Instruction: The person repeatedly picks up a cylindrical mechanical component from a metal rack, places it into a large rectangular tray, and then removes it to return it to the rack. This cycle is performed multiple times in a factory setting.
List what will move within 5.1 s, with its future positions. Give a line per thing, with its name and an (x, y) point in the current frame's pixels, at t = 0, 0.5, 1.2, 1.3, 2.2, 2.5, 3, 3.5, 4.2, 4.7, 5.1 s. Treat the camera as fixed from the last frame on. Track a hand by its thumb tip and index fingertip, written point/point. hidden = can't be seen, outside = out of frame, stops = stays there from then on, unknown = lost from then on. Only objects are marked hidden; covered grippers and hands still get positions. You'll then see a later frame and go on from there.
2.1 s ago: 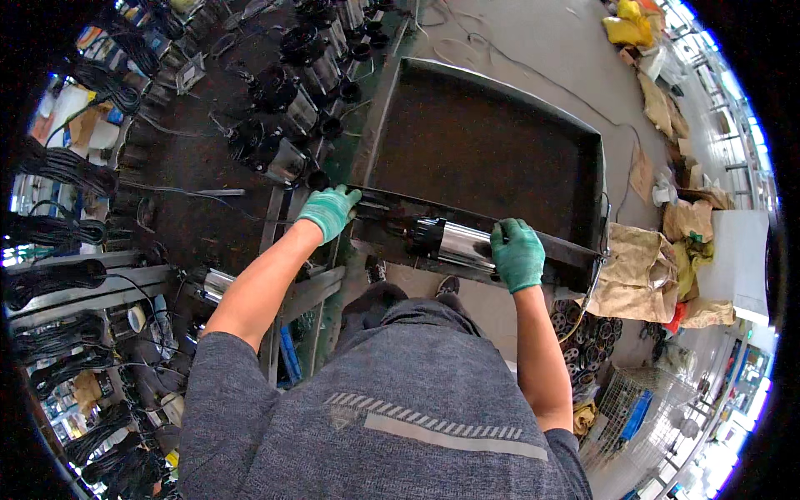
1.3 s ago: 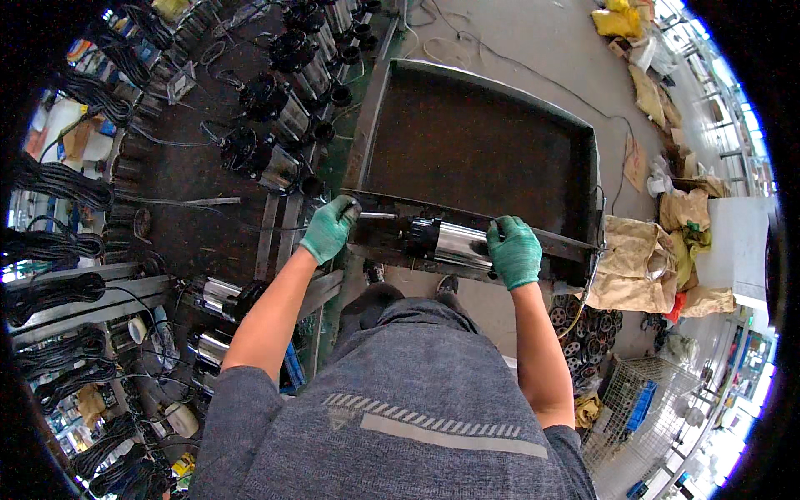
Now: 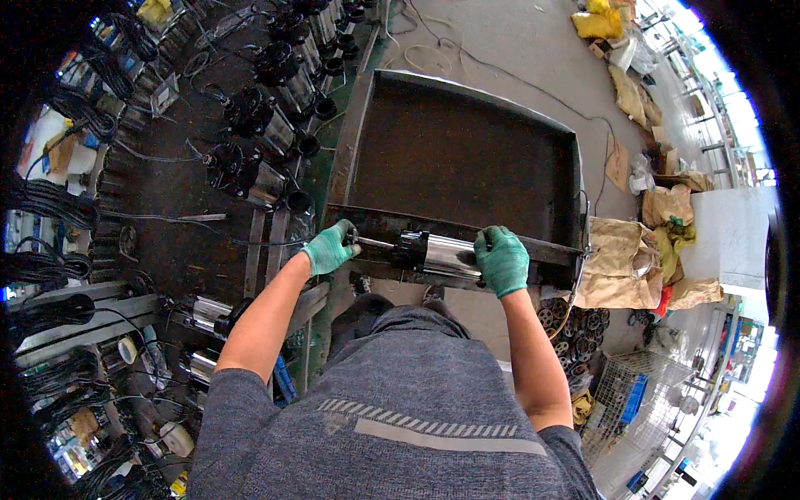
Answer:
left hand: (358, 250)/(354, 235) (367, 233)/(357, 246) (361, 241)/(362, 237) (359, 248)/(362, 233) (355, 241)/(358, 236) (355, 245)/(359, 239) (351, 251)/(352, 242) (359, 247)/(352, 245) (355, 235)/(356, 239) (358, 249)/(357, 239) (358, 255)/(357, 246)

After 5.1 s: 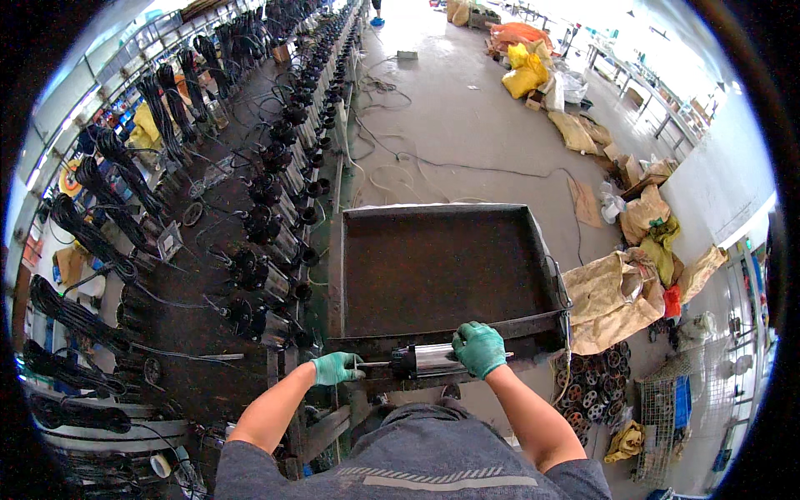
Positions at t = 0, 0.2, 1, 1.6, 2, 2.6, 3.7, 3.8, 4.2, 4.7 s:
steel pump motor with black ends and cable: (432, 360) (432, 360) (433, 361) (437, 359) (439, 359) (439, 359) (434, 357) (434, 357) (433, 358) (411, 359)
metal air nozzle with yellow hose: (566, 331) (566, 331) (566, 331) (566, 331) (559, 329) (415, 375) (339, 390) (340, 390) (341, 388) (466, 354)
left hand: (363, 375)/(361, 368) (362, 372)/(358, 362) (358, 375)/(359, 358) (341, 367)/(333, 346) (343, 389)/(334, 377) (399, 346)/(408, 346) (339, 355)/(346, 366) (339, 355)/(346, 365) (340, 356)/(345, 365) (443, 306)/(457, 311)
right hand: (455, 337)/(463, 336) (456, 336)/(463, 336) (459, 337)/(465, 337) (468, 328)/(469, 320) (549, 338)/(546, 342) (415, 407)/(413, 392) (465, 341)/(463, 337) (465, 342)/(463, 337) (463, 344)/(462, 339) (477, 383)/(482, 351)

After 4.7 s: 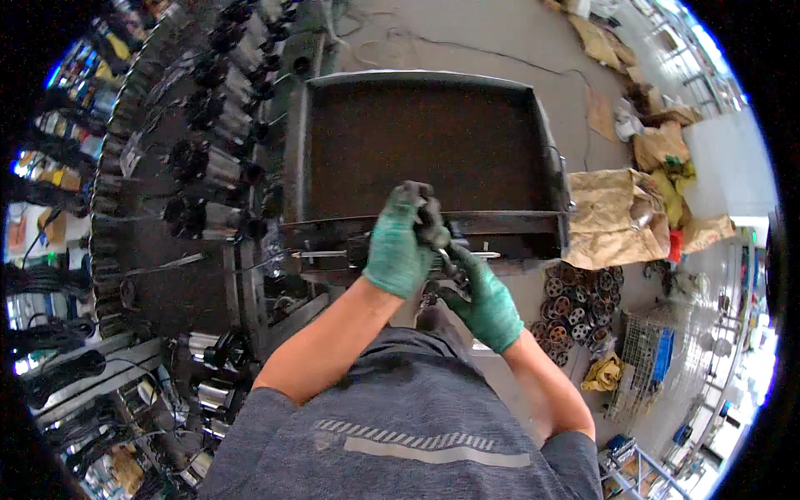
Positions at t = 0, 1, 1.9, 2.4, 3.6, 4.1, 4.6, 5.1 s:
steel pump motor with black ends and cable: (362, 252) (362, 252) (440, 176) (415, 178) stops
long metal T-handle tube: (320, 254) (320, 254) (366, 172) hidden (347, 186) stops
metal air nozzle with yellow hose: (440, 249) (565, 232) stops
left hand: (407, 184)/(427, 192) (273, 272)/(261, 260) (305, 230)/(314, 215) (315, 205)/(318, 198) (305, 193)/(298, 196) stops
right hand: (449, 288)/(458, 249) (524, 244)/(532, 230) (495, 169)/(496, 160) (451, 172)/(451, 159) (514, 184)/(520, 191) stops

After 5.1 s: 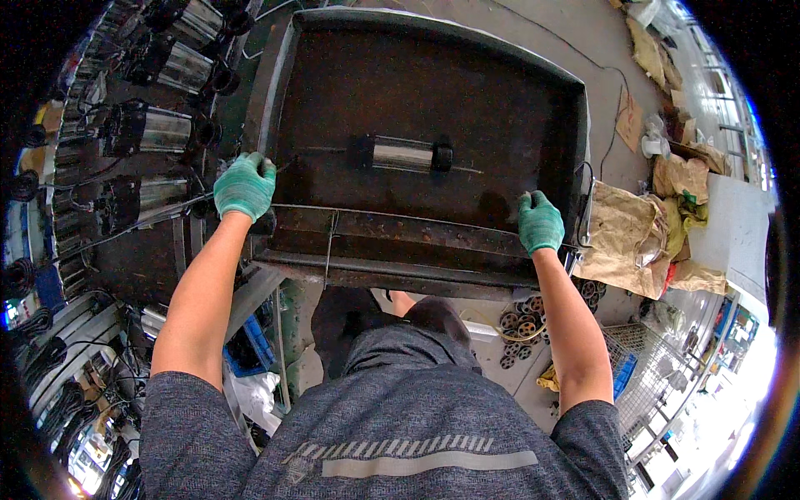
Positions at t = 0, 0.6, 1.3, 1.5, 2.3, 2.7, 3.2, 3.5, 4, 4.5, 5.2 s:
steel pump motor with black ends and cable: (402, 154) (402, 154) (402, 154) (402, 154) (402, 154) (413, 155) (419, 159) (406, 165) (404, 166) (398, 164) (397, 232)
short metal T-handle rod: (468, 170) (468, 170) (468, 170) (468, 170) (468, 170) (471, 171) (468, 173) (459, 184) (455, 197) (453, 194) (465, 253)
right hand: (526, 194)/(530, 200) (525, 194)/(529, 200) (523, 194)/(527, 201) (524, 193)/(528, 202) (524, 194)/(526, 201) (521, 194)/(520, 200) (519, 191)/(517, 198) (519, 190)/(516, 197) (520, 191)/(515, 196) (517, 189)/(515, 195) (472, 260)/(479, 224)

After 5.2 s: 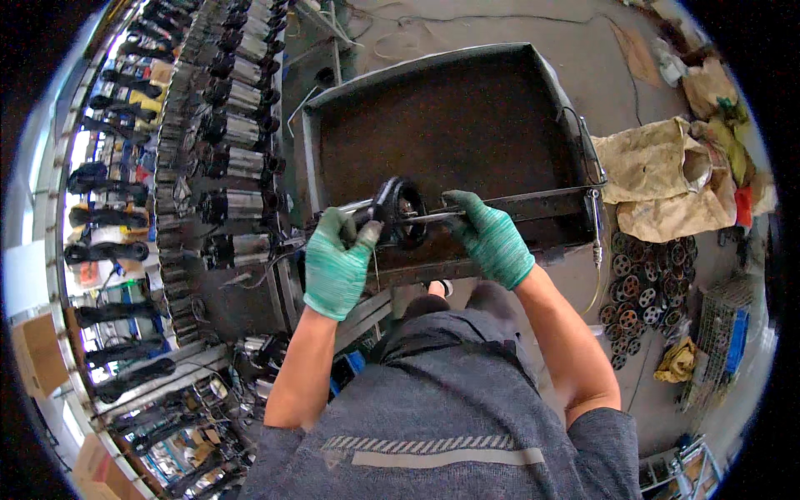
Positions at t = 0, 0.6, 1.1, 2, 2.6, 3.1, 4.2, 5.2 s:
steel pump motor with black ends and cable: (379, 215) (403, 262) stops
long metal T-handle tube: hidden (340, 275) (344, 264) (363, 255) (356, 259) (353, 260) (351, 262) (319, 251)
short metal T-handle rod: (438, 216) (490, 243) (490, 241) (516, 239) (522, 235) (526, 236) (530, 236) (527, 242)
left hand: (378, 225)/(355, 236) (469, 262)/(448, 260) (320, 279)/(312, 274) (340, 252)/(346, 256) (338, 269)/(341, 260) (339, 269)/(339, 255) (338, 269)/(341, 257) (305, 249)/(311, 249)
right hand: (456, 223)/(448, 193) (503, 251)/(492, 239) (496, 238)/(491, 240) (505, 247)/(501, 233) (511, 254)/(503, 242) (510, 234)/(516, 253) (509, 251)/(507, 245) (520, 251)/(519, 253)

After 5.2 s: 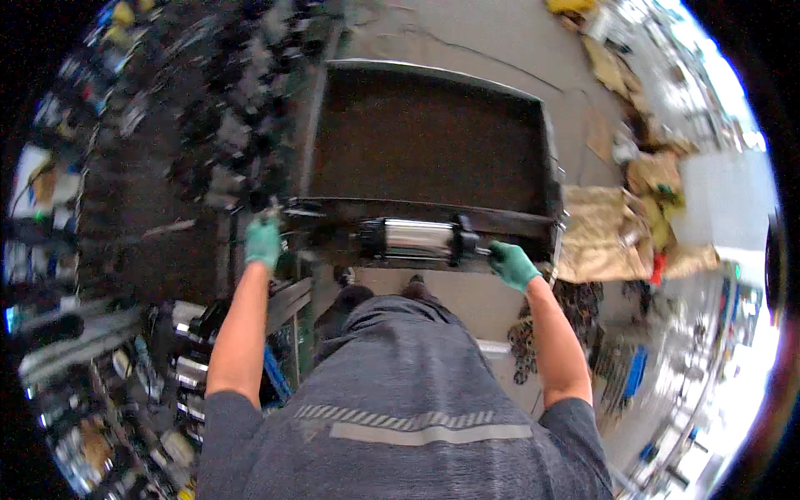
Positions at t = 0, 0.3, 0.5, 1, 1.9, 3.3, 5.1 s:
steel pump motor with black ends and cable: (418, 239) (418, 239) (418, 239) (463, 237) (491, 236) (454, 237) (185, 193)
left hand: (275, 209)/(275, 213) (273, 247)/(267, 251) (288, 244)/(285, 250) (338, 222)/(337, 234) (428, 242)/(422, 243) (311, 218)/(322, 227) (319, 259)/(340, 239)
right hand: (490, 258)/(489, 259) (538, 256)/(540, 257) (542, 256)/(552, 253) (500, 240)/(504, 234) (498, 245)/(503, 240) (495, 240)/(493, 224) (359, 245)/(361, 246)

